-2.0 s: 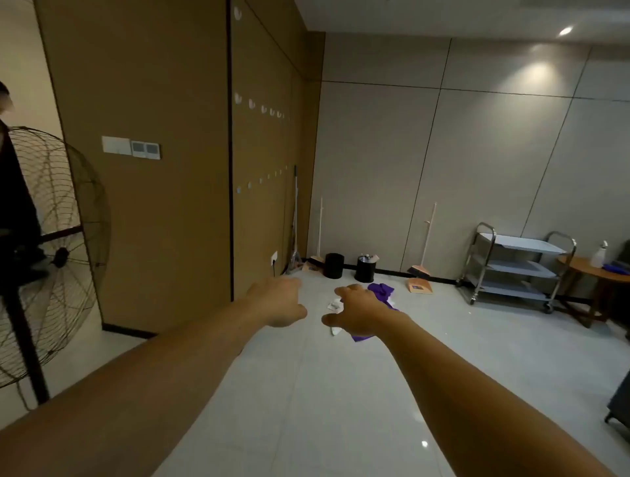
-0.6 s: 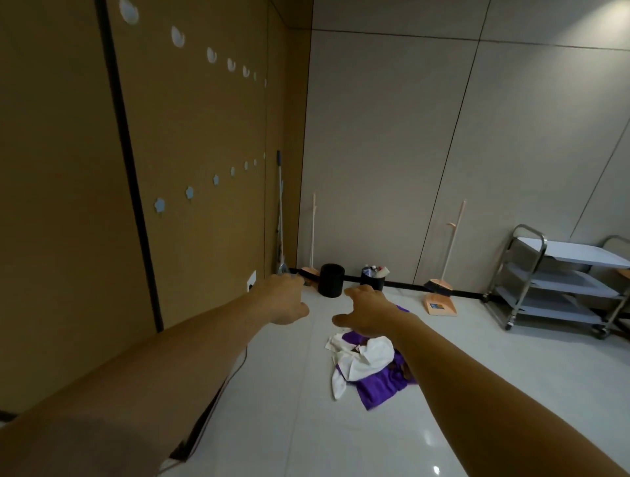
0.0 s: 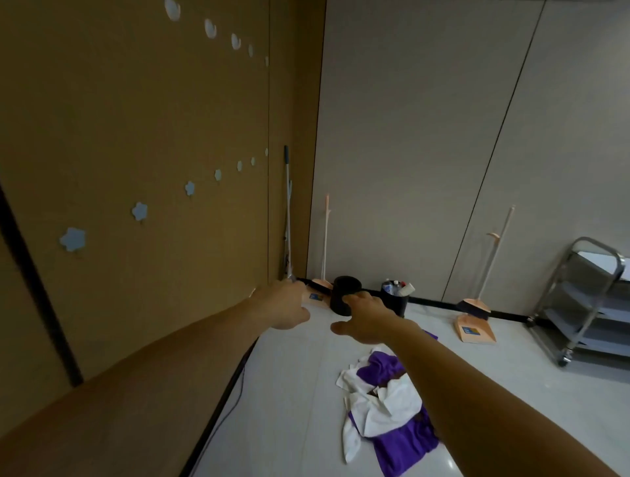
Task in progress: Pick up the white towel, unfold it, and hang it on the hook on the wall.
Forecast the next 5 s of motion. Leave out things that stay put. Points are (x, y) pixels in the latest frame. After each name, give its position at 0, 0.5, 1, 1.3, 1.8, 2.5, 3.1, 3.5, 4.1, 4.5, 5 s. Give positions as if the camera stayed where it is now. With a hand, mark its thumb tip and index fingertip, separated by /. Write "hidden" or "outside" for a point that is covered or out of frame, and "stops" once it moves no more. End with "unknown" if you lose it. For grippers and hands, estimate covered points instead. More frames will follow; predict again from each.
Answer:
white towel: (387, 408) (387, 408) (387, 408) (387, 408) (387, 408) (387, 408) (398, 371) (389, 305) (386, 239) (373, 219) (339, 201)
left hand: (307, 310)/(300, 301) (307, 260)/(303, 256) (316, 242)/(315, 238) (331, 245)/(331, 242) (362, 280)/(364, 280) (378, 359)/(384, 358) (379, 362)/(392, 356) (395, 305)/(395, 308) (393, 233)/(394, 242) (370, 205)/(372, 208) (344, 190)/(346, 193)
right hand: (330, 327)/(342, 297) (324, 271)/(332, 256) (323, 247)/(330, 241) (334, 250)/(343, 247) (368, 282)/(380, 287) (384, 374)/(394, 381) (389, 366)/(385, 371) (405, 299)/(406, 303) (391, 232)/(400, 238) (389, 199)/(388, 208) (355, 176)/(352, 182)

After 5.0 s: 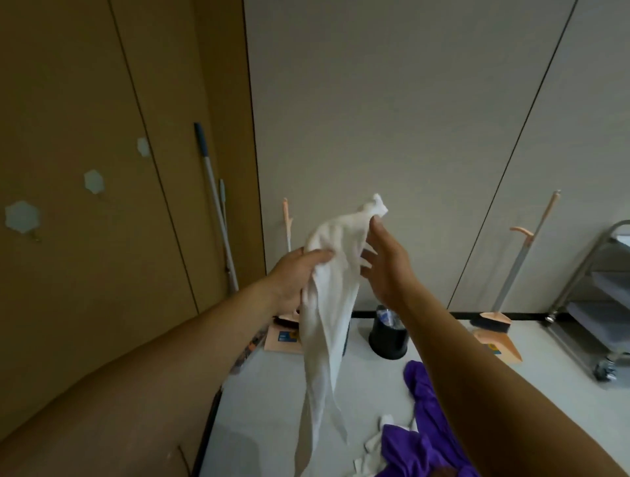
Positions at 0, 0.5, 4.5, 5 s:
white towel: (330, 300) (262, 362) hidden hidden
left hand: (335, 256)/(338, 256) (280, 275)/(283, 267) unknown
right hand: (365, 219)/(351, 225) (291, 302)/(294, 313) unknown

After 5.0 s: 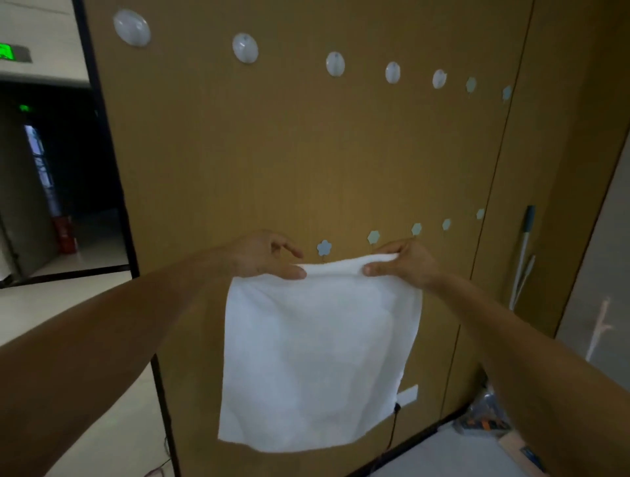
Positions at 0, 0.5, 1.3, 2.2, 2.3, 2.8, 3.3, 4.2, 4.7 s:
white towel: (317, 354) (275, 304) (143, 163) (158, 153) (158, 156) (152, 155) (145, 152) (153, 158) (153, 146)
left hand: (306, 273)/(302, 258) (238, 207)/(233, 223) (101, 19)/(99, 42) (119, 51)/(105, 63) (112, 43)/(96, 45) (132, 105)/(128, 57) (100, 88)/(104, 102) (131, 92)/(124, 85) (139, 114)/(109, 72)
right hand: (360, 269)/(365, 262) (301, 213)/(304, 208) (149, 33)/(160, 43) (150, 58)/(165, 72) (159, 67)/(165, 69) (155, 72)/(168, 81) (152, 90)/(161, 80) (143, 93)/(155, 86) (173, 122)/(204, 110)

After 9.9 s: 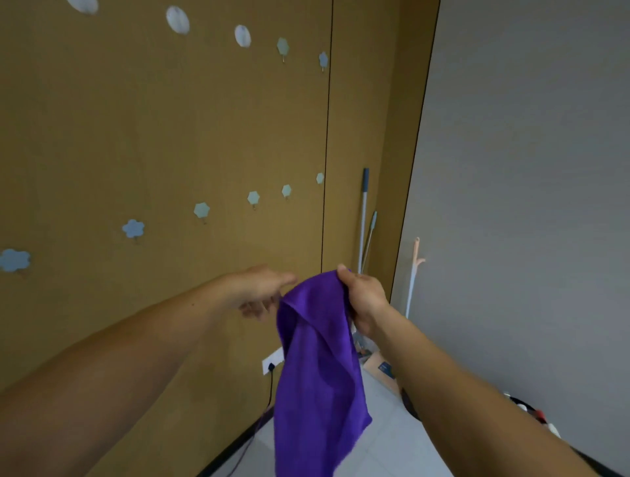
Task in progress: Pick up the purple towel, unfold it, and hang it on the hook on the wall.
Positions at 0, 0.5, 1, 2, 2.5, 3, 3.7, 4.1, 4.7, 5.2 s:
purple towel: (318, 369) (317, 314) (321, 344) (310, 343) (311, 335) (297, 347) (269, 351) (170, 367) (126, 324) (146, 287)
left hand: (297, 276)/(278, 305) (314, 280)/(316, 280) (241, 253)/(241, 249) (243, 272)/(243, 273) (247, 297)/(244, 289) (192, 302)/(198, 297) (159, 281)/(183, 268) (136, 279)/(132, 292) (103, 256)/(110, 268) (123, 235)/(126, 240)
right hand: (335, 268)/(332, 284) (344, 273)/(338, 265) (413, 269)/(410, 270) (394, 269)/(399, 265) (388, 274)/(402, 265) (369, 270)/(376, 262) (349, 270)/(344, 262) (201, 286)/(214, 282) (139, 257)/(143, 259) (151, 231)/(159, 234)

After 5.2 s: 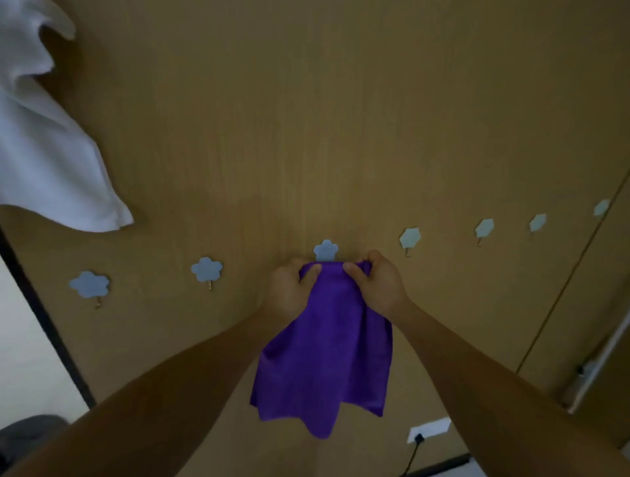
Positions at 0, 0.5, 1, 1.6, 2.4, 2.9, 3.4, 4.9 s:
left hand: (316, 263)/(316, 268) (308, 269)/(306, 288) (297, 307)/(293, 316) (316, 316)/(316, 302) (300, 449)/(281, 422) outside unknown
right hand: (347, 262)/(356, 270) (334, 265)/(343, 271) (340, 306)/(341, 307) (337, 317)/(332, 299) (362, 419)/(390, 389) outside unknown

